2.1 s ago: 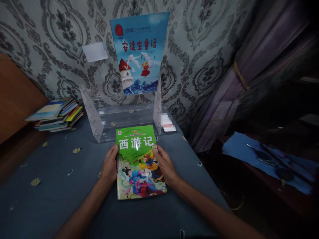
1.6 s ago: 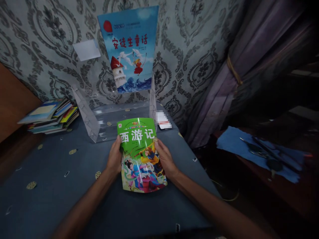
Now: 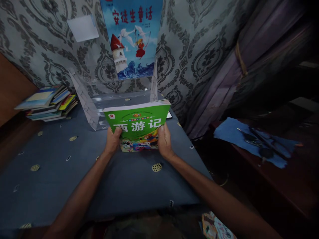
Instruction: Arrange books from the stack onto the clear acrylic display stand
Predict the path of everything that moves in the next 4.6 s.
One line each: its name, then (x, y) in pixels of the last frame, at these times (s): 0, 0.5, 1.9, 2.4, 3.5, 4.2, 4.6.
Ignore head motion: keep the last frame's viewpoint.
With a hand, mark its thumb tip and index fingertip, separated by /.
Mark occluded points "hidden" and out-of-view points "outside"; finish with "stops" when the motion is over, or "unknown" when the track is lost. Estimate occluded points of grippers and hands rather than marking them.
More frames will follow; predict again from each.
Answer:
green Journey to the West book: (139, 129) (138, 131) (139, 130) (134, 112) (135, 50) (135, 65) (135, 65)
left hand: (120, 126)/(124, 119) (119, 126)/(123, 122) (129, 132)/(129, 130) (124, 116)/(122, 112) (116, 49)/(118, 52) (120, 56)/(124, 64) (120, 57)/(124, 66)
right hand: (160, 125)/(150, 123) (160, 126)/(150, 121) (159, 125)/(157, 132) (156, 110)/(154, 116) (157, 48)/(154, 59) (152, 59)/(151, 69) (154, 58)/(152, 59)

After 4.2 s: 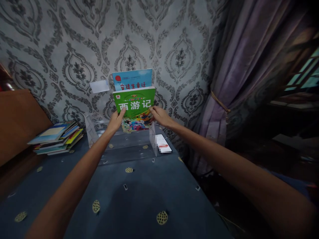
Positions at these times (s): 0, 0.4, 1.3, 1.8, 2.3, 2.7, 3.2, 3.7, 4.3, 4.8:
left hand: (125, 106)/(127, 109) (124, 107)/(127, 110) (125, 113)/(124, 110) (124, 115)/(119, 112) (123, 115)/(120, 113) (123, 115)/(120, 113) (122, 113)/(120, 115) (122, 115)/(120, 118) (103, 136)/(104, 135) (61, 143)/(61, 143)
right hand: (147, 108)/(148, 113) (149, 107)/(147, 107) (150, 107)/(148, 107) (149, 106)/(149, 106) (149, 108)/(150, 108) (149, 108)/(150, 109) (150, 110)/(151, 109) (149, 112)/(152, 111) (146, 136)/(147, 134) (133, 177)/(134, 181)

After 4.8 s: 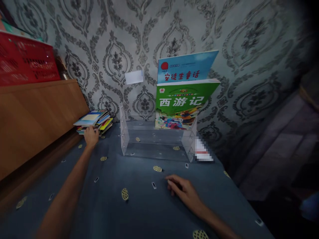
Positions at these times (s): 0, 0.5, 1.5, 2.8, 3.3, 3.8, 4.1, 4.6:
blue book with cream text panel: (89, 119) (91, 117) (91, 118) (86, 139) (88, 152) (88, 156) (95, 164) (97, 163)
left hand: (97, 129)/(97, 129) (99, 125)/(96, 121) (93, 127)/(96, 122) (93, 146)/(93, 138) (100, 155)/(97, 150) (104, 160)/(101, 156) (110, 154)/(105, 154) (94, 150)/(90, 149)

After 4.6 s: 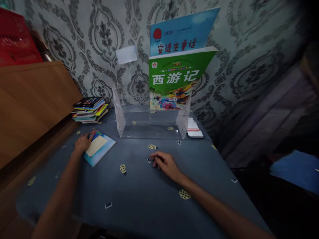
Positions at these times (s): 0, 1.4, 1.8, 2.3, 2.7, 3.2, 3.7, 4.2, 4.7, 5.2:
blue book with cream text panel: (97, 146) (134, 177) (161, 183) (165, 186) (160, 184) (149, 182) (142, 175) (151, 176) stops
left hand: (93, 135)/(89, 135) (125, 156)/(118, 161) (140, 159)/(136, 163) (135, 191)/(145, 168) (137, 160)/(144, 156) (163, 165)/(157, 156) (161, 184)/(164, 166) (167, 178)/(167, 167) stops
right hand: (154, 158)/(150, 159) (165, 152)/(159, 151) (164, 154)/(157, 153) (164, 156)/(159, 156) (176, 173)/(173, 176) (177, 167)/(174, 173) (184, 150)/(177, 149) (184, 153)/(176, 155) (185, 152)/(177, 155) (187, 152)/(178, 156)

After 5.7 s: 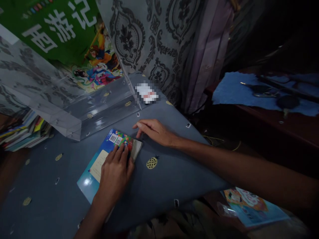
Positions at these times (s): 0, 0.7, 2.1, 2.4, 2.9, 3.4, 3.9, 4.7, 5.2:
right hand: (136, 123)/(132, 131) (137, 124)/(137, 136) (135, 132)/(141, 144) (135, 131)/(141, 144) (135, 127)/(135, 137) (135, 132)/(141, 144) (136, 128)/(135, 138) (136, 128)/(133, 135) (135, 132)/(139, 142)

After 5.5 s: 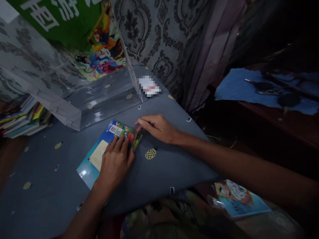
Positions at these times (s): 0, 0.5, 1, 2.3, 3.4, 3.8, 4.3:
blue book with cream text panel: (107, 159) (107, 159) (107, 158) (106, 157) (107, 155) (108, 155) (107, 151)
left hand: (130, 148)/(130, 138) (131, 148)/(129, 138) (132, 148)/(130, 138) (134, 152)/(140, 139) (117, 180)/(122, 163) (109, 189)/(117, 167) (114, 185)/(120, 166)
right hand: (137, 120)/(135, 129) (137, 121)/(138, 131) (137, 132)/(141, 139) (143, 143)/(138, 145) (139, 154)/(129, 146) (136, 156)/(129, 142) (131, 139)/(123, 130)

